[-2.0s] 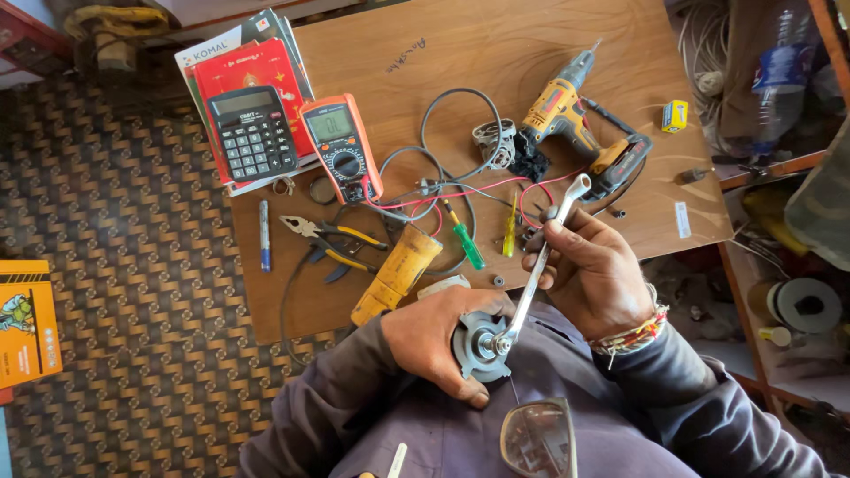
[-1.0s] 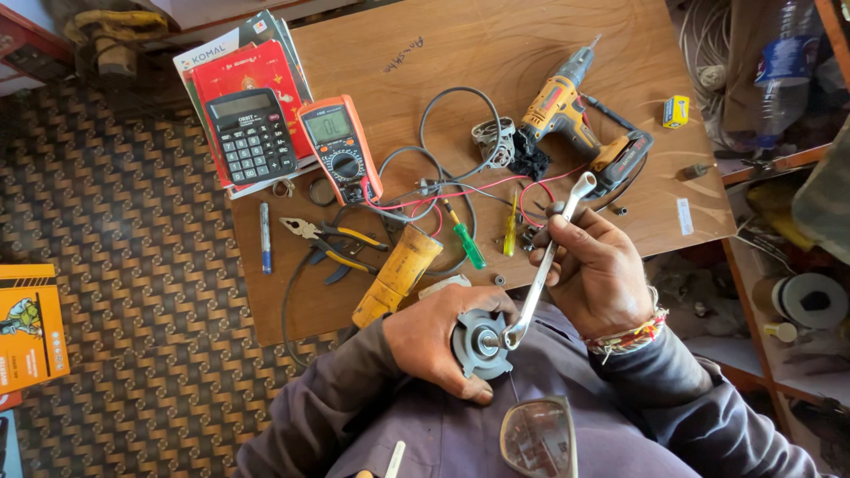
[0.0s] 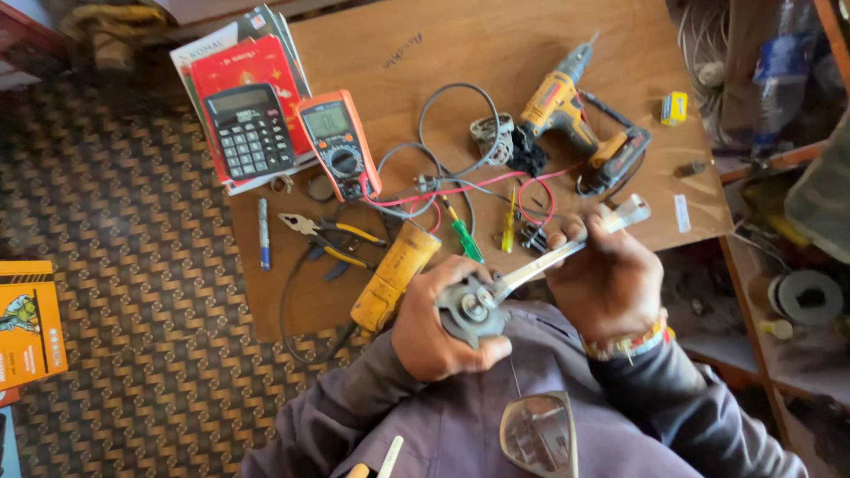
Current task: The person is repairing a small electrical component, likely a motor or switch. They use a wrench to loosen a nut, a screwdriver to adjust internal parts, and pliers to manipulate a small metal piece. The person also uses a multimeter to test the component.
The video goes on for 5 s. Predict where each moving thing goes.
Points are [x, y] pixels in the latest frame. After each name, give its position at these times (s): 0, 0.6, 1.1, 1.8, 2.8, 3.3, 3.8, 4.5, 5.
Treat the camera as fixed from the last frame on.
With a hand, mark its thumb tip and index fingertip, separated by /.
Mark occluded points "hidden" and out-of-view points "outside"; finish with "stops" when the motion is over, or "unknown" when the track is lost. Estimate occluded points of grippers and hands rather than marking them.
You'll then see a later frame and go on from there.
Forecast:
silver ring wrench: [563, 251] [492, 229] [539, 291] [521, 252] [512, 214] [472, 208] [455, 221] [457, 204] [459, 221]
motor armature with grey end plate: [470, 311] [506, 302] [470, 255] [439, 228] [493, 297] [373, 203] [381, 178] [362, 189] [369, 186]
left hand: [502, 350]/[487, 291] [523, 333]/[507, 291] [494, 276]/[465, 251] [469, 238]/[440, 219] [504, 336]/[497, 298] [407, 238]/[391, 210] [413, 186]/[384, 171] [396, 216]/[374, 194] [407, 205]/[381, 190]
right hand: [605, 225]/[598, 218] [451, 189]/[459, 181] [557, 311]/[556, 302] [563, 284]/[571, 273] [484, 158]/[488, 149] [522, 231]/[534, 231] [501, 245]/[517, 239] [497, 239]/[511, 220] [511, 260]/[519, 253]

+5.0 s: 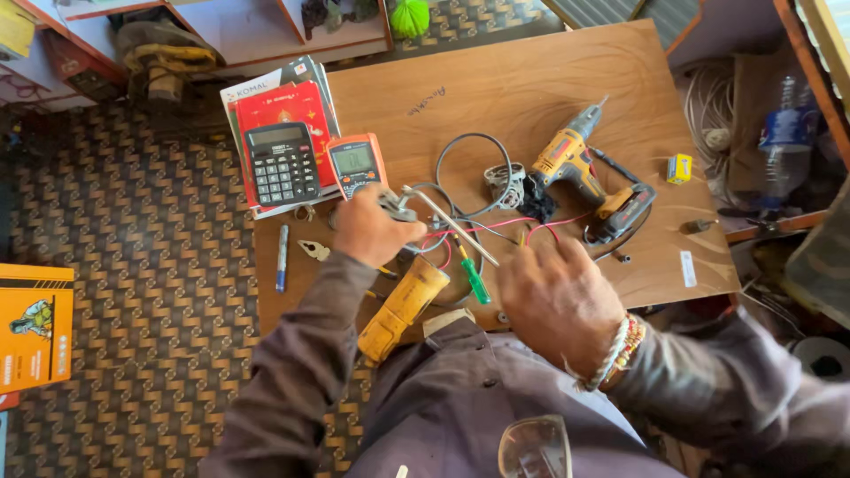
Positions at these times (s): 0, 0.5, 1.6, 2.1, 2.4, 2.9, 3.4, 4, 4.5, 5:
silver ring wrench: [475, 246] [482, 231] [512, 234] [516, 247] [515, 248] [514, 248] [514, 242] [507, 273] [523, 266] [488, 218]
motor armature with grey end plate: [394, 208] [420, 239] [479, 325] [467, 312] [468, 311] [465, 309] [459, 297] [473, 312] [439, 233] [408, 234]
small metal nut: hidden hidden [485, 320] [473, 310] [474, 309] [470, 307] [463, 295] hidden hidden hidden
left hand: [428, 228]/[404, 213] [444, 261]/[423, 245] [482, 364]/[492, 316] [473, 351]/[487, 300] [473, 352]/[487, 302] [471, 349]/[485, 298] [470, 336]/[476, 284] [481, 318]/[469, 284] [452, 244]/[430, 216] [434, 236]/[404, 204]
right hand: [522, 286]/[530, 280] [520, 248]/[506, 218] [484, 199]/[477, 168] [503, 208]/[497, 182] [502, 210]/[496, 184] [503, 213]/[496, 187] [506, 211]/[505, 189] [506, 249]/[503, 230] [556, 311]/[561, 297] [525, 172]/[539, 187]

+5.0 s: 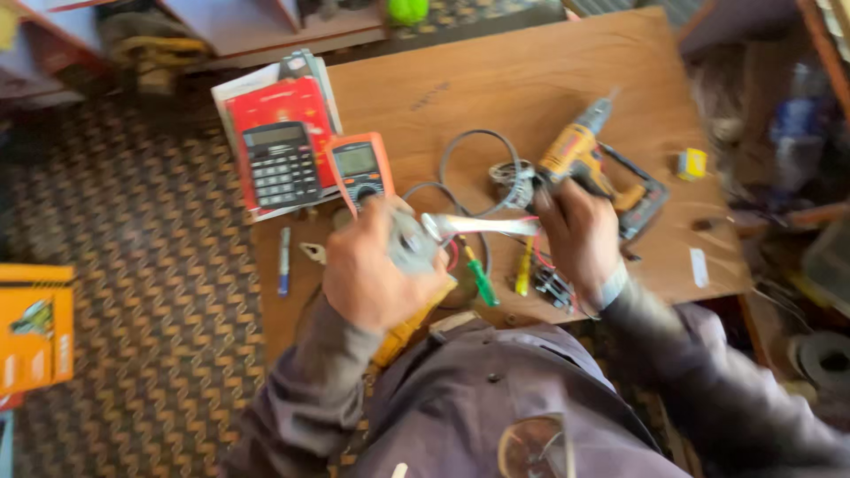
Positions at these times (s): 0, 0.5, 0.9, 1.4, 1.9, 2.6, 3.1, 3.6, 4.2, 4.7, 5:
silver ring wrench: [494, 226] [495, 215] [517, 253] [524, 269] [477, 229] [538, 233] [477, 259] [450, 285] [515, 254] [519, 250] [436, 291]
motor armature with grey end plate: [410, 246] [438, 268] [502, 333] [508, 343] [378, 219] [500, 331] [374, 256] [426, 246] [503, 301] [478, 332] [415, 258]
left hand: [437, 248]/[406, 215] [454, 275]/[429, 238] [506, 340]/[501, 291] [515, 345]/[508, 304] [417, 223]/[378, 192] [507, 377]/[507, 325] [413, 279]/[403, 237] [460, 263]/[438, 233] [516, 329]/[512, 294] [479, 371]/[485, 316] [449, 290]/[439, 270]
right hand: [532, 179]/[547, 194] [508, 97]/[517, 104] [481, 126]/[474, 106] [480, 174]/[490, 162] [528, 263]/[540, 248] [524, 132]/[526, 146] [570, 269]/[554, 257] [437, 366]/[431, 337] [466, 156]/[460, 155] [544, 159]/[528, 167] [413, 358]/[428, 332]

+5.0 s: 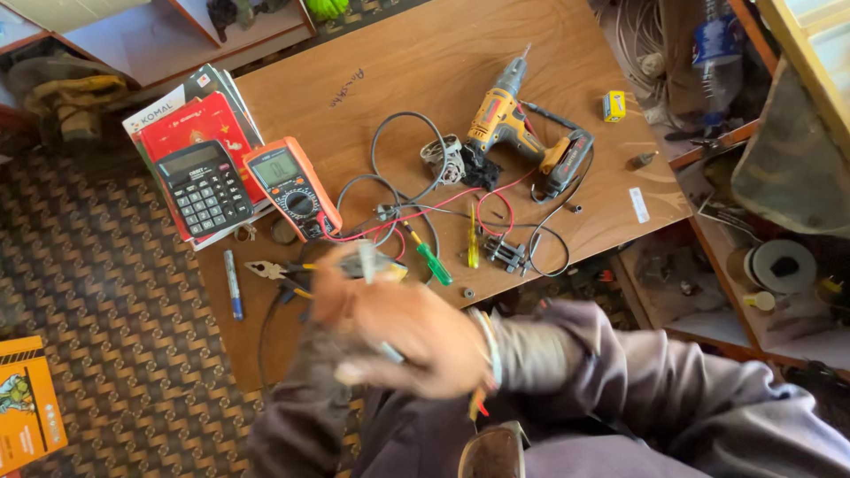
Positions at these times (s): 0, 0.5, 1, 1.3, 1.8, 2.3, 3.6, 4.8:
silver ring wrench: [375, 303] [382, 223] [482, 335] [544, 363] [523, 348] [558, 299] [405, 181] [405, 181]
motor armature with grey end plate: [361, 266] [423, 307] [412, 289] [429, 291] [437, 298] [408, 284] [410, 322] [446, 325]
small metal nut: hidden hidden hidden [436, 293] [446, 299] [412, 279] hidden hidden
left hand: [401, 292]/[390, 273] [448, 332]/[439, 298] [431, 321]/[441, 292] [449, 329]/[450, 283] [453, 339]/[463, 289] [434, 296]/[426, 266] [443, 336]/[412, 289] [474, 350]/[454, 301]
right hand: [362, 376]/[374, 346] [389, 231]/[380, 237] [479, 335]/[482, 336] [532, 377]/[536, 358] [556, 400]/[558, 382] [536, 268]/[540, 278] [423, 315]/[409, 311] [552, 248]/[553, 233]

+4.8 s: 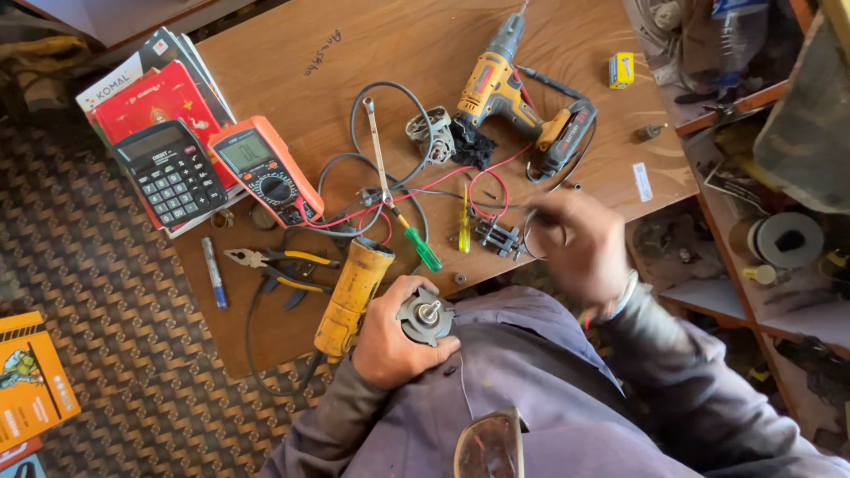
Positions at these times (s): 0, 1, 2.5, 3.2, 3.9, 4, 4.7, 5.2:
motor armature with grey end plate: [425, 319] [409, 305] [466, 336] [470, 340] [450, 311] [454, 315] [471, 322] [443, 313]
left hand: [455, 343]/[432, 293] [448, 339]/[386, 230] [458, 343]/[450, 324] [464, 352]/[456, 331] [434, 305]/[431, 297] [438, 308]/[431, 305] [463, 332]/[448, 316] [444, 322]/[434, 300]
right hand: [537, 228]/[537, 212] [467, 332]/[443, 240] [473, 372]/[457, 303] [474, 375]/[464, 308] [445, 349]/[455, 280] [451, 354]/[463, 284] [479, 355]/[476, 293] [455, 359]/[427, 278]

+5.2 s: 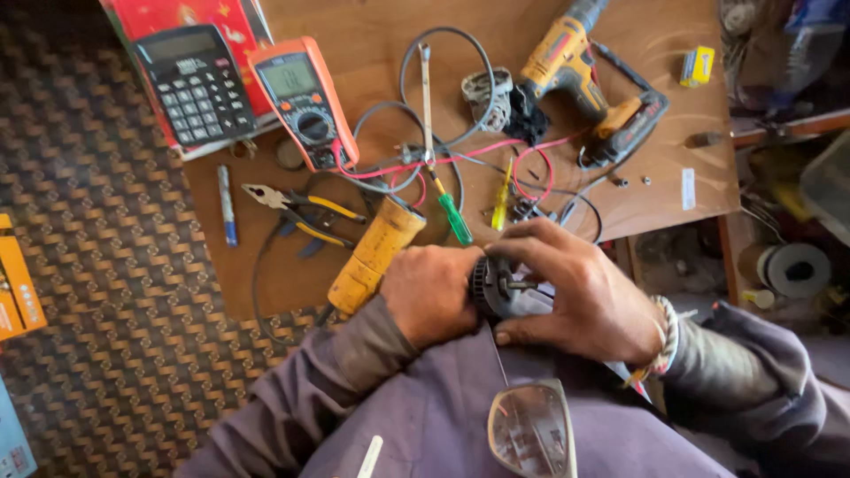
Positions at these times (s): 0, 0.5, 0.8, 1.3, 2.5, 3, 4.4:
motor armature with grey end plate: [491, 287] [492, 281] [493, 281] [494, 280] [362, 268] [369, 284] [426, 295]
green-handled screwdriver: [449, 206] [449, 206] [449, 206] [449, 206] [449, 206] [478, 229] [551, 293]
left hand: [484, 296]/[477, 273] [487, 291]/[482, 268] [488, 290]/[481, 271] [495, 291]/[482, 270] [334, 296]/[374, 217] [322, 297]/[380, 221] [377, 295]/[467, 262]
right hand: [505, 335]/[490, 246] [506, 323]/[500, 241] [506, 323]/[502, 242] [506, 322]/[505, 241] [481, 247]/[480, 227] [501, 246]/[495, 226] [600, 320]/[585, 270]

